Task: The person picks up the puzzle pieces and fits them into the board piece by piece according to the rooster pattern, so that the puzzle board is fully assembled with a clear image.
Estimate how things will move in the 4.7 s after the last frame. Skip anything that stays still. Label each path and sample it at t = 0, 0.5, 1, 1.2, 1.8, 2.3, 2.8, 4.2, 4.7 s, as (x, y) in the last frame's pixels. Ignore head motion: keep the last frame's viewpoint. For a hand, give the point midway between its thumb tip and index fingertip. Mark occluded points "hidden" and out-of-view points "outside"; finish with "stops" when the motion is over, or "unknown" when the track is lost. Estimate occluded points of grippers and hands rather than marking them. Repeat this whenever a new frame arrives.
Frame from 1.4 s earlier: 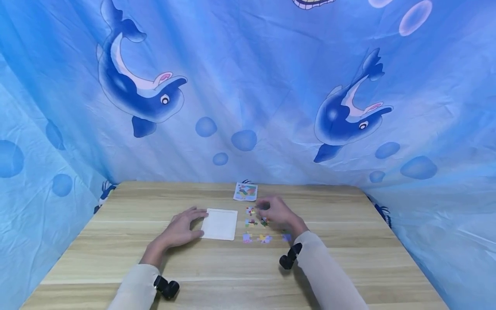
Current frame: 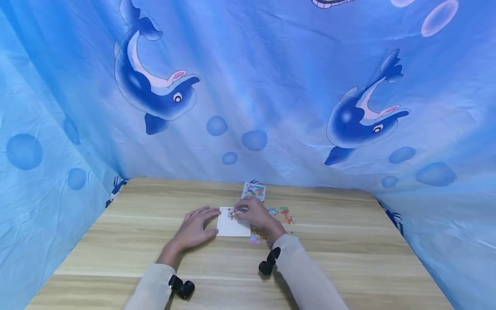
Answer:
blue and green puzzle piece: (272, 211) (272, 211) (272, 211) (272, 211) (272, 211) (272, 212) (272, 211) (243, 210) (237, 211)
right hand: (229, 214) (223, 214) (222, 214) (227, 212) (266, 208) (271, 211) (270, 213) (241, 210) (234, 212)

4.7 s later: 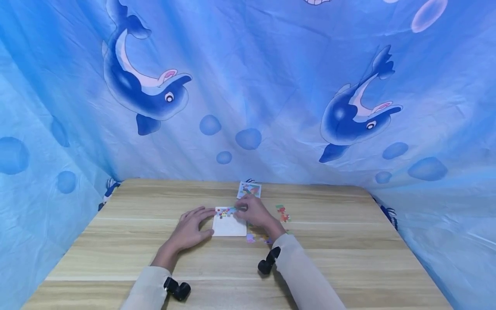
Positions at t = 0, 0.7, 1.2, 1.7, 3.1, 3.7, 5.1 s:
right hand: (229, 212) (228, 214) (224, 213) (223, 214) (280, 208) (279, 210) (271, 204)

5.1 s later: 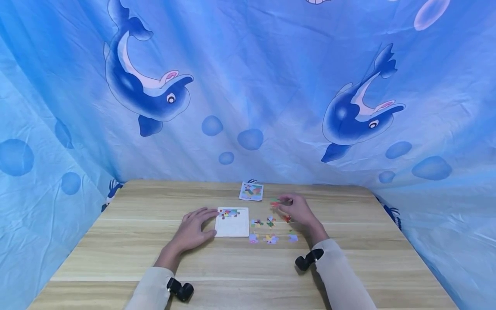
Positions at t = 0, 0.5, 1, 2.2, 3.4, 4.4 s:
red and green corner puzzle piece: (276, 205) (256, 207) (244, 212) stops
right hand: (274, 204) (252, 206) (241, 211) (238, 214) (247, 215) (254, 225)

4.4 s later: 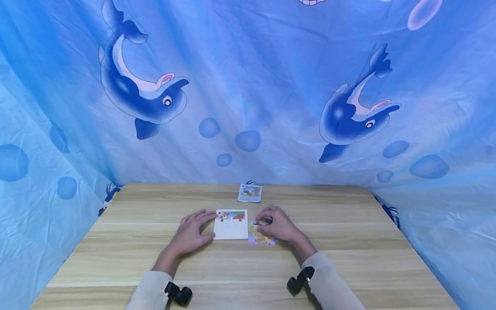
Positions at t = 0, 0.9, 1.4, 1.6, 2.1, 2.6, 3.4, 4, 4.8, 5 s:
puzzle piece with rooster chest: (256, 224) (255, 222) (240, 221) (233, 221) (222, 223) stops
right hand: (252, 227) (251, 226) (236, 223) (231, 222) (219, 224) (218, 225) (216, 225) (216, 225) (257, 219) (266, 221)

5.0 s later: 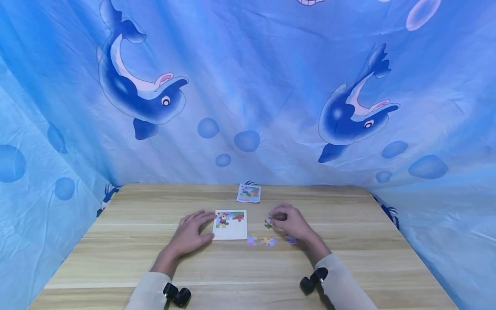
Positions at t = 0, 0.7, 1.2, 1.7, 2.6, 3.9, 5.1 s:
puzzle piece with rooster wing: (269, 223) (269, 224) (269, 223) (269, 222) (238, 222) (230, 223) (230, 223)
right hand: (265, 221) (267, 227) (267, 227) (266, 225) (236, 223) (226, 225) (228, 222)

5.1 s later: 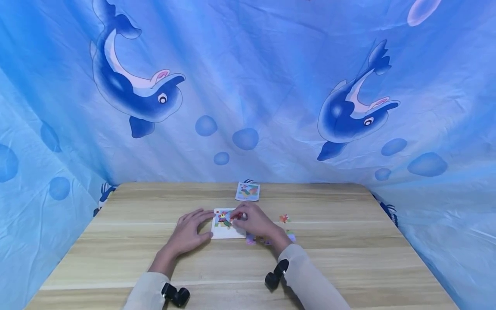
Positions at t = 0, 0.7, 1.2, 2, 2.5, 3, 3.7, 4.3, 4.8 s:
orange tail puzzle piece: (284, 218) (284, 218) (284, 218) (284, 218) (283, 216) (279, 214) (257, 216) (239, 221) (237, 221)
right hand: (227, 221) (266, 212) (282, 218) (283, 220) (284, 220) (278, 217) (256, 218) (239, 223) (236, 224)

